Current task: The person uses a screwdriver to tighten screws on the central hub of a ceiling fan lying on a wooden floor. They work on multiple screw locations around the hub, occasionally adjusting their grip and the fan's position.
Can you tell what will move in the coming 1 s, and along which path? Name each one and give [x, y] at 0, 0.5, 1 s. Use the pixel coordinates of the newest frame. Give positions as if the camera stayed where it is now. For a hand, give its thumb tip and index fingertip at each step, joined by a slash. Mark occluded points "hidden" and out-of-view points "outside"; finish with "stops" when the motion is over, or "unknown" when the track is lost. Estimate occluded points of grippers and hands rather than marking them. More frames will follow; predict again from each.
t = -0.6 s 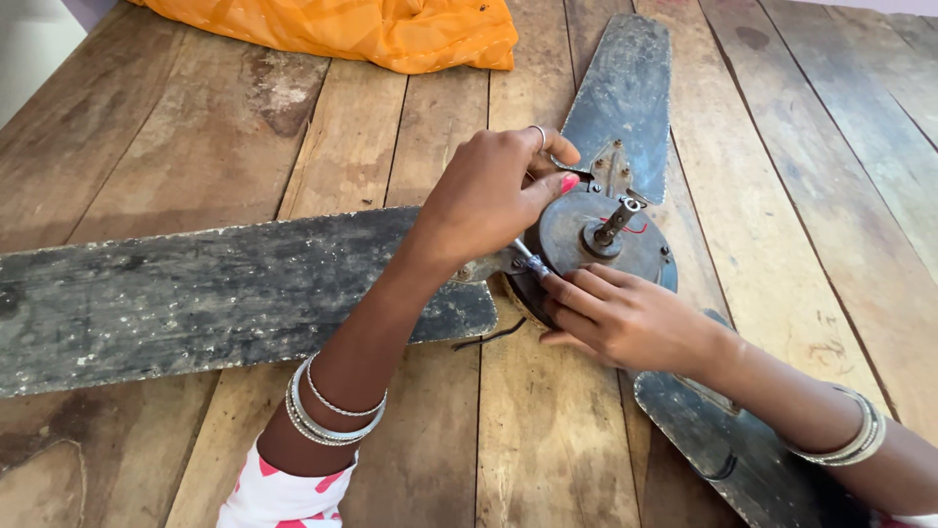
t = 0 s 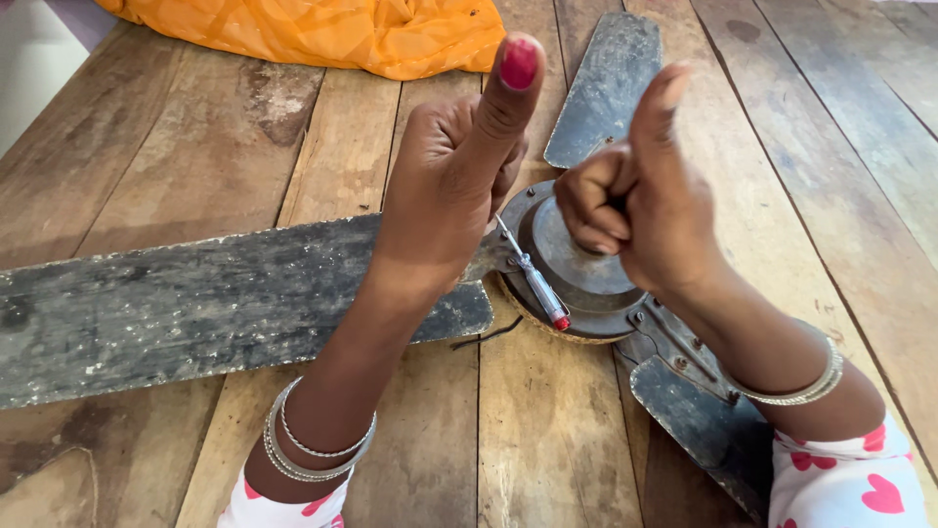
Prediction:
left hand: [506, 85]/[471, 189] [519, 100]/[481, 196] [539, 107]/[490, 198]
right hand: [695, 93]/[647, 226] [664, 101]/[634, 223] [655, 108]/[633, 226]

